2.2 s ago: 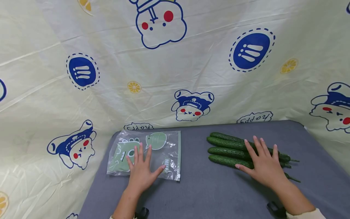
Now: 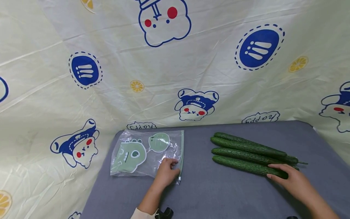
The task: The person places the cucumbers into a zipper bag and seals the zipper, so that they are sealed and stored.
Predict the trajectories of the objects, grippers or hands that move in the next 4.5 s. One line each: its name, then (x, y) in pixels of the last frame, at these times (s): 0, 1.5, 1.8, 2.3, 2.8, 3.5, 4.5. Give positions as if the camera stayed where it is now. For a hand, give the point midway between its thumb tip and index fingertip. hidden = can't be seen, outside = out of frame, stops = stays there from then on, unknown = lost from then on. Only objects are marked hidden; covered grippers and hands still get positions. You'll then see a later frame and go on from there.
clear zipper bag with green cartoon print: (148, 155) (150, 154) (150, 154) (152, 156) (150, 158) (152, 157) (157, 159)
green cucumber: (250, 167) (233, 162) (225, 161) (214, 162) (210, 160) (203, 162) (196, 163)
left hand: (184, 166) (185, 166) (186, 167) (187, 168) (187, 167) (191, 166) (192, 162)
right hand: (270, 168) (254, 163) (245, 161) (235, 161) (230, 159) (222, 159) (216, 161)

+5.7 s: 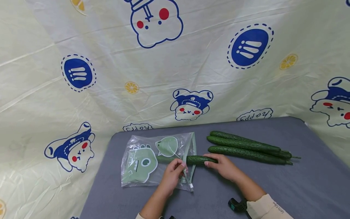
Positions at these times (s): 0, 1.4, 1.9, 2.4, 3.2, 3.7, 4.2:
green cucumber: (185, 160) (170, 161) (164, 162) (161, 165) stops
right hand: (209, 158) (193, 160) (193, 162) (193, 162) (205, 155) (221, 149) (240, 141)

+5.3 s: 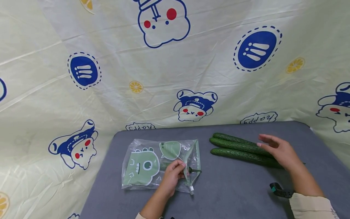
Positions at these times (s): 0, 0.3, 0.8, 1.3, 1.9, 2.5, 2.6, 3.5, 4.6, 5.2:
green cucumber: (246, 147) (246, 147) (246, 147) (246, 146) (242, 150) (234, 158) (232, 159) (213, 165) (192, 164) (190, 163)
right hand: (263, 139) (262, 144) (260, 147) (261, 147) (259, 150) (252, 157) (251, 158) (235, 162) (214, 160) (213, 160)

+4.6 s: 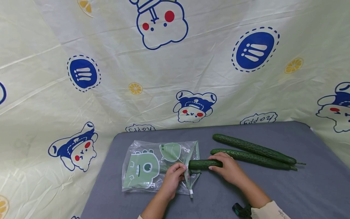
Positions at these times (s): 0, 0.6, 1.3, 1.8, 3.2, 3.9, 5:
green cucumber: (191, 165) (190, 164) (184, 164) (180, 164) (170, 161) (167, 161) (165, 163)
right hand: (214, 162) (213, 162) (208, 161) (205, 161) (197, 158) stops

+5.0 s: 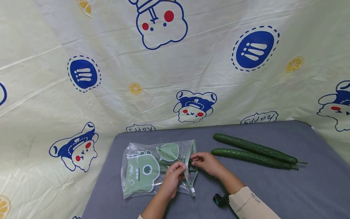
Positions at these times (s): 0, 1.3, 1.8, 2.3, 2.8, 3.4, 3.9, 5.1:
left hand: (192, 166) (193, 167) (193, 167) (192, 166) (192, 166) (186, 163) (184, 164) (181, 165)
right hand: (197, 159) (190, 162) (194, 159) (200, 154) (210, 150) (227, 146) (243, 146) (267, 154)

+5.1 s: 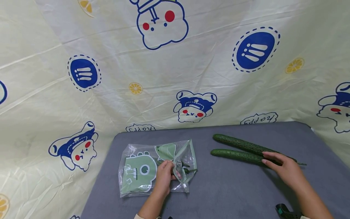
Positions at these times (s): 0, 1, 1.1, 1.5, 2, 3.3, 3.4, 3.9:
green cucumber: (250, 158) (250, 166) (251, 166) (252, 166) (251, 165) (229, 162) (227, 162) (218, 161)
right hand: (266, 155) (275, 165) (276, 166) (277, 166) (276, 164) (254, 161) (251, 160) (241, 159)

